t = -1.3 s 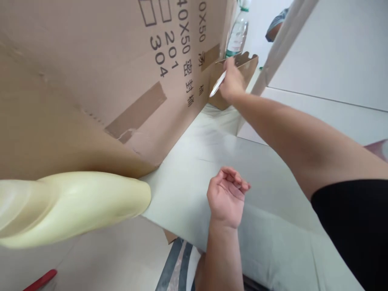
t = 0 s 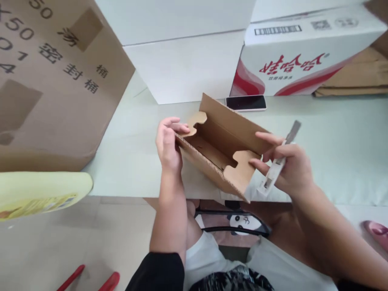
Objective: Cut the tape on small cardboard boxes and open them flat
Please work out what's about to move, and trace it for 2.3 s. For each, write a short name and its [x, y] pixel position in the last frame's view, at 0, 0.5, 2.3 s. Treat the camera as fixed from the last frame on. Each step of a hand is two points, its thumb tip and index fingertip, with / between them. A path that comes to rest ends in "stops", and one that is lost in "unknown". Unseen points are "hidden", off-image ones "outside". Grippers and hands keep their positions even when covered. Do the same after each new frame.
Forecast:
white utility knife: [278, 164] [288, 178] hidden
small brown cardboard box: [221, 150] [245, 147] [264, 150]
left hand: [168, 127]/[176, 122] [200, 132]/[194, 123] [246, 161]/[241, 140]
right hand: [251, 161]/[274, 163] [259, 178]/[277, 168] unknown

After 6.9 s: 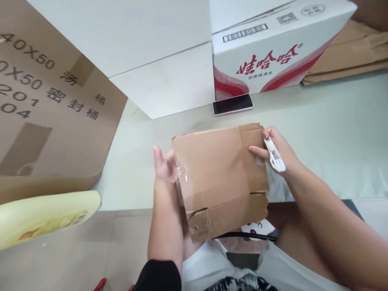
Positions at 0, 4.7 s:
white utility knife: [273, 151] [253, 174]
small brown cardboard box: [221, 179] [299, 99]
right hand: [246, 150]/[265, 140] [233, 170]/[250, 167]

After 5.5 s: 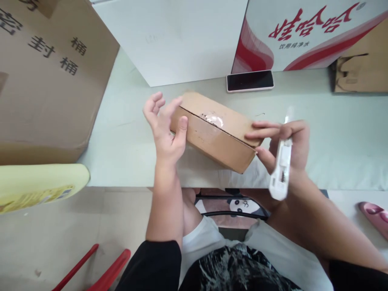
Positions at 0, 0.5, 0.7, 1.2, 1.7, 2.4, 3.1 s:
white utility knife: [283, 160] [273, 150] [294, 163] [317, 178] [350, 170] [384, 152] [320, 140]
small brown cardboard box: [215, 131] [206, 113] [208, 103] [232, 128] [262, 146] [233, 140] [223, 109]
left hand: [191, 123]/[181, 103] [154, 109]/[164, 109] [163, 109]/[188, 126] [218, 136]/[217, 112] [256, 151]/[255, 121] [211, 129]/[219, 129] [183, 127]/[178, 116]
right hand: [250, 153]/[277, 143] [248, 143]/[255, 134] [257, 158]/[275, 140] [267, 165]/[282, 153] [284, 140]/[285, 134] [337, 131]/[335, 130] [281, 134]/[290, 121]

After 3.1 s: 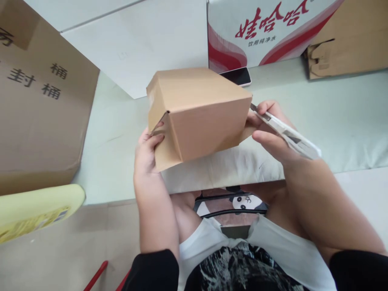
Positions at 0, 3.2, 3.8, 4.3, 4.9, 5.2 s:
white utility knife: [287, 133] [382, 100] outside outside [345, 157] [270, 146]
small brown cardboard box: [197, 115] [210, 133] [291, 59] outside [354, 28] [354, 28]
left hand: [164, 137]/[159, 126] [151, 122]/[164, 125] [139, 119]/[156, 109] [159, 113]/[171, 114] [162, 124]/[165, 120] [166, 128]/[167, 121]
right hand: [251, 132]/[260, 118] [341, 87]/[304, 101] outside unknown

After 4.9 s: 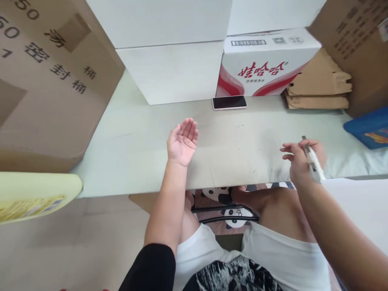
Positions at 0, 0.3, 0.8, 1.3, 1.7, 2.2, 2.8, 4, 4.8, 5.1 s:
white utility knife: [313, 161] [263, 151] [257, 153] [255, 153] stops
left hand: [179, 125]/[185, 121] [182, 129]/[185, 122] [179, 121]/[180, 126] [162, 120]/[163, 130] [160, 124]/[158, 128] [170, 127]/[164, 117] [175, 129]/[170, 121] [165, 126]/[165, 133] [156, 125]/[166, 133] [158, 122]/[166, 137]
right hand: [290, 147]/[300, 144] [248, 139]/[252, 138] [243, 142]/[248, 142] [244, 147]/[248, 144] stops

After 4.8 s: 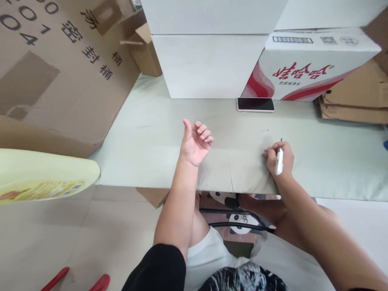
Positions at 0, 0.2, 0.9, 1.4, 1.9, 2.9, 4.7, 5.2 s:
white utility knife: [279, 159] [279, 159] [216, 118] [120, 75] [187, 116] [315, 195] [341, 182] [353, 163]
small brown cardboard box: [143, 50] [143, 50] [143, 50] [110, 66] [122, 98] [324, 125] [328, 122] [316, 137]
left hand: [183, 118]/[196, 128] [186, 115]/[194, 132] [164, 119]/[159, 131] [89, 153]/[132, 139] [107, 139]/[138, 139] [221, 115]/[208, 113] [246, 131]/[235, 116] [283, 153]/[275, 126]
right hand: [269, 152]/[273, 148] [269, 152]/[272, 148] [201, 114]/[205, 110] [121, 64]/[117, 62] [167, 104]/[177, 103] [283, 176]/[297, 184] [295, 160]/[306, 161] [297, 138]/[291, 141]

